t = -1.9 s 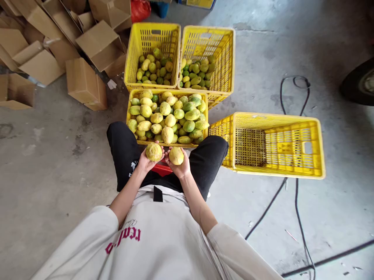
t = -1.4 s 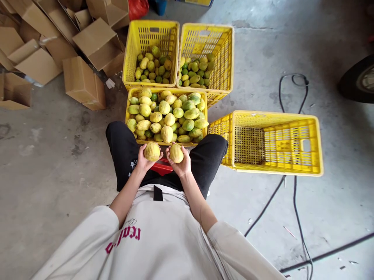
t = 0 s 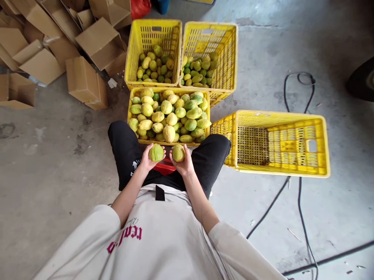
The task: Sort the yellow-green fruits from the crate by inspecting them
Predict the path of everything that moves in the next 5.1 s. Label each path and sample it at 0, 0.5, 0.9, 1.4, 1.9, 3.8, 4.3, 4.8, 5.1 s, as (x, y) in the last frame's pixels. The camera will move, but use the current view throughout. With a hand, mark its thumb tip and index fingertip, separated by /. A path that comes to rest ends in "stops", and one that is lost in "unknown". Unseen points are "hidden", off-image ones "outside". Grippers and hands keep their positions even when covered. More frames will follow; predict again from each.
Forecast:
yellow fruit with green patch: (178, 153) (171, 154) (174, 156) (172, 158) (171, 159) (158, 160) (169, 170) (169, 168) (170, 165)
left hand: (154, 143)/(158, 144) (152, 147)/(156, 144) (157, 144)/(158, 146) (156, 148)/(161, 147) (155, 149)/(159, 149) (148, 143)/(149, 150) (159, 147)/(160, 151) (157, 146)/(160, 148) (152, 147)/(160, 144)
right hand: (181, 144)/(178, 146) (174, 148)/(170, 147) (174, 146)/(171, 148) (173, 147)/(170, 151) (169, 147)/(170, 152) (156, 149)/(161, 151) (171, 160)/(169, 162) (171, 158)/(167, 159) (174, 154)/(168, 154)

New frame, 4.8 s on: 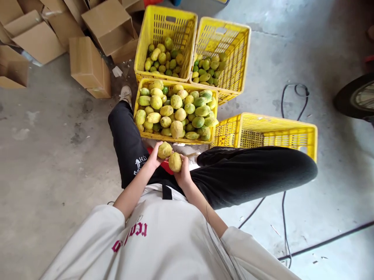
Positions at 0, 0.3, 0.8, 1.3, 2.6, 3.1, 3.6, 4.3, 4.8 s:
ribbed yellow-green fruit: (165, 150) (162, 149) (164, 148) (162, 148) (161, 148) (155, 129) (165, 90) (180, 82) (178, 87)
yellow fruit with green patch: (175, 162) (177, 159) (178, 158) (174, 162) (176, 154) (198, 129) (203, 95) (199, 80) (195, 83)
left hand: (163, 139)/(166, 142) (159, 140)/(167, 138) (161, 137)/(165, 140) (160, 137)/(163, 142) (159, 139)/(164, 142) (152, 117)/(160, 117) (163, 74)/(164, 78) (183, 71)/(181, 72) (179, 77)/(181, 79)
right hand: (177, 152)/(174, 153) (181, 149)/(175, 148) (179, 150)/(177, 148) (174, 150)/(173, 151) (176, 142)/(175, 147) (197, 117)/(198, 121) (204, 80)/(201, 84) (200, 67)/(199, 70) (196, 70)/(196, 75)

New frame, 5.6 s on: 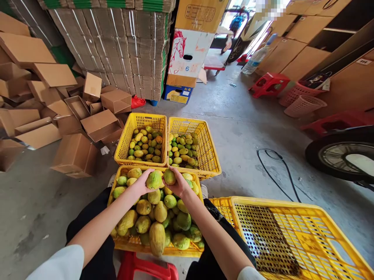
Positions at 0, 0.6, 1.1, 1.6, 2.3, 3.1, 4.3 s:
oval dull yellow fruit: hidden hidden hidden hidden hidden (161, 182) (179, 165)
right hand: (166, 167)/(170, 168) (172, 168)/(171, 169) (167, 166)/(171, 167) (170, 171)/(164, 170) (183, 164)/(178, 157) (161, 192)/(156, 181) (185, 156)/(181, 160)

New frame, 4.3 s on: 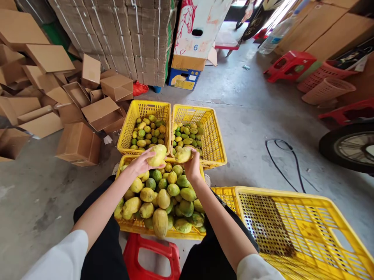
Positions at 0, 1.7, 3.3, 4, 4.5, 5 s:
large pale yellow fruit: (157, 156) (153, 158) (153, 165) (154, 166) (153, 165) (152, 163)
oval dull yellow fruit: (183, 155) (179, 163) (177, 164) stops
left hand: (157, 153)/(159, 146) (151, 150)/(159, 148) (155, 153)/(155, 154) (160, 155)/(158, 157) (153, 155)/(155, 155) (151, 154)/(154, 155)
right hand: (190, 146)/(186, 150) (177, 149)/(179, 154) (177, 156)/(174, 155) (175, 155)/(175, 155) (177, 156)/(175, 156) (176, 154)/(172, 157)

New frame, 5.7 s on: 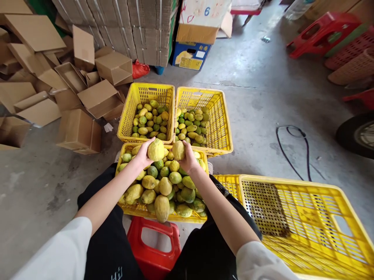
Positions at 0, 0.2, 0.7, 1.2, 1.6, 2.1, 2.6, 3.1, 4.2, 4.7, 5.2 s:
left hand: (156, 138)/(161, 137) (154, 140)/(163, 138) (155, 138)/(156, 139) (157, 139)/(157, 141) (154, 143)/(161, 141) (159, 141)/(157, 143) (157, 140)/(161, 141) (158, 138)/(158, 141) (156, 141)/(159, 140) (164, 145)/(159, 144) (157, 143)/(162, 144)

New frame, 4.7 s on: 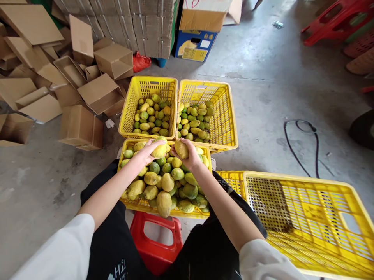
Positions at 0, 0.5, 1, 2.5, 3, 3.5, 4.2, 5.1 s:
left hand: (166, 141)/(161, 140) (159, 139)/(164, 140) (169, 141)/(171, 143) (159, 137)/(162, 139) (160, 137)/(159, 140) (155, 140)/(160, 141) unknown
right hand: (176, 137)/(179, 140) (179, 133)/(179, 141) (182, 131)/(182, 139) (177, 132)/(180, 140) (180, 133)/(180, 141) (174, 139)/(174, 144) stops

